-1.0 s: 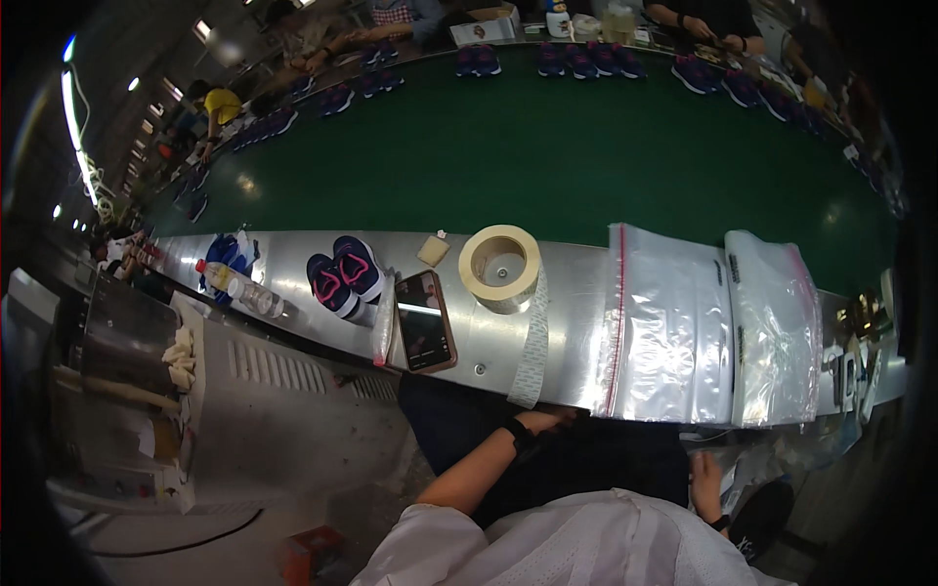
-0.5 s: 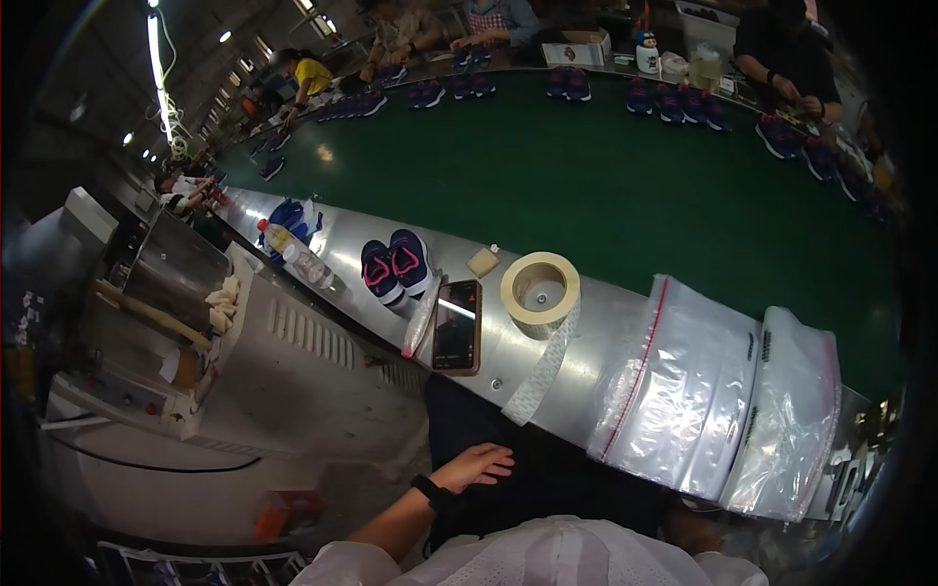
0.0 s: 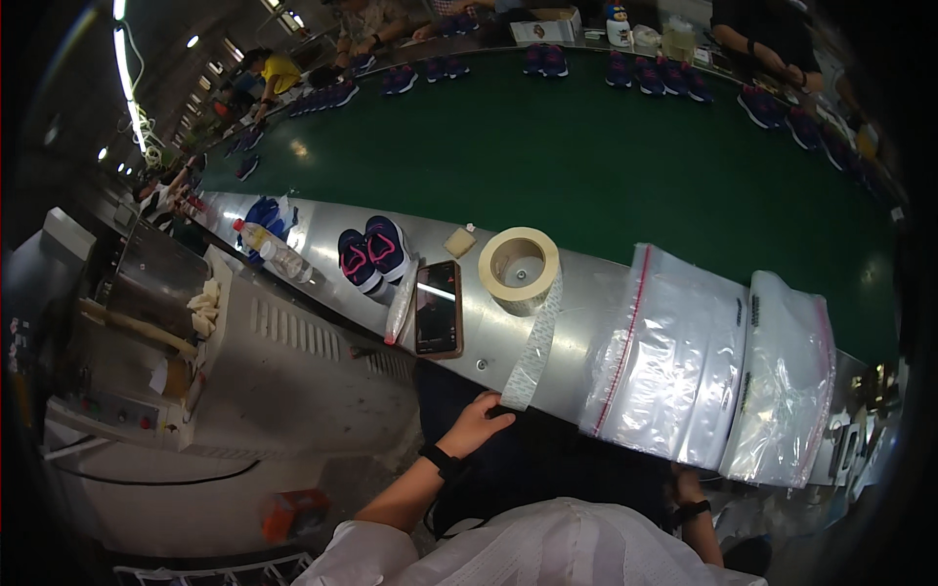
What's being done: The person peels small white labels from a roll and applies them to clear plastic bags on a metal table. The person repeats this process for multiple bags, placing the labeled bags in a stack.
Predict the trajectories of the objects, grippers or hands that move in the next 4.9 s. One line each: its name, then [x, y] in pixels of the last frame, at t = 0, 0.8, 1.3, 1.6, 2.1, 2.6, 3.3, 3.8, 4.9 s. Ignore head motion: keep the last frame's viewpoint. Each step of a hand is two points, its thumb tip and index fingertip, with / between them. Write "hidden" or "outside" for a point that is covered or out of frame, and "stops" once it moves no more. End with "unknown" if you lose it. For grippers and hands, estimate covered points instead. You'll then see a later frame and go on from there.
clear plastic bag with red strip: [667, 356] [667, 356] [667, 356] [667, 356] [681, 349] [669, 352] [785, 387] stops
small white label: hidden [552, 438] [597, 402] [652, 366] [674, 364] [652, 382] hidden hidden hidden
left hand: [510, 416]/[512, 401] [554, 437]/[550, 419] [584, 396]/[585, 395] [629, 353]/[644, 356] [677, 345]/[676, 357] [653, 353]/[659, 376] [530, 411]/[541, 417] [520, 423]/[525, 418] [562, 420]/[565, 409]
right hand: [672, 466]/[666, 468] [562, 443]/[568, 440] [613, 442]/[619, 443] [647, 389]/[663, 384] [694, 391]/[693, 390] [645, 427]/[658, 399] [805, 477]/[798, 486] [779, 407]/[791, 393] [594, 467]/[599, 470]

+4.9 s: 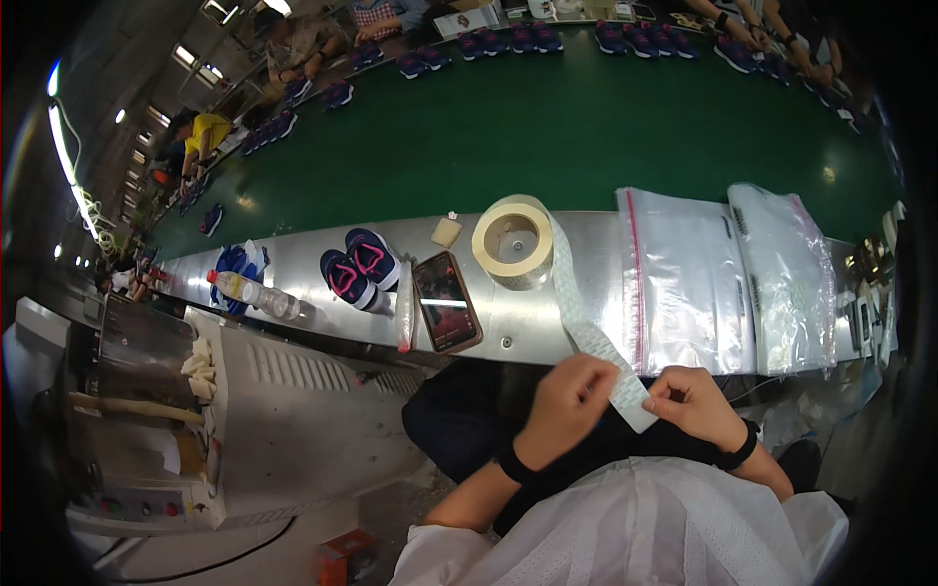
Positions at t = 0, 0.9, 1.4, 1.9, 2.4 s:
small white label: hidden [674, 271] [656, 281] [681, 296] [676, 312]
left hand: [604, 370]/[603, 359] [655, 266]/[669, 270] [640, 275]/[658, 280] [681, 281]/[684, 287] [655, 281]/[665, 308]
right hand: [647, 407]/[653, 408] [679, 313]/[693, 301] [676, 318]/[687, 311] [722, 299]/[721, 302] [687, 371]/[693, 330]

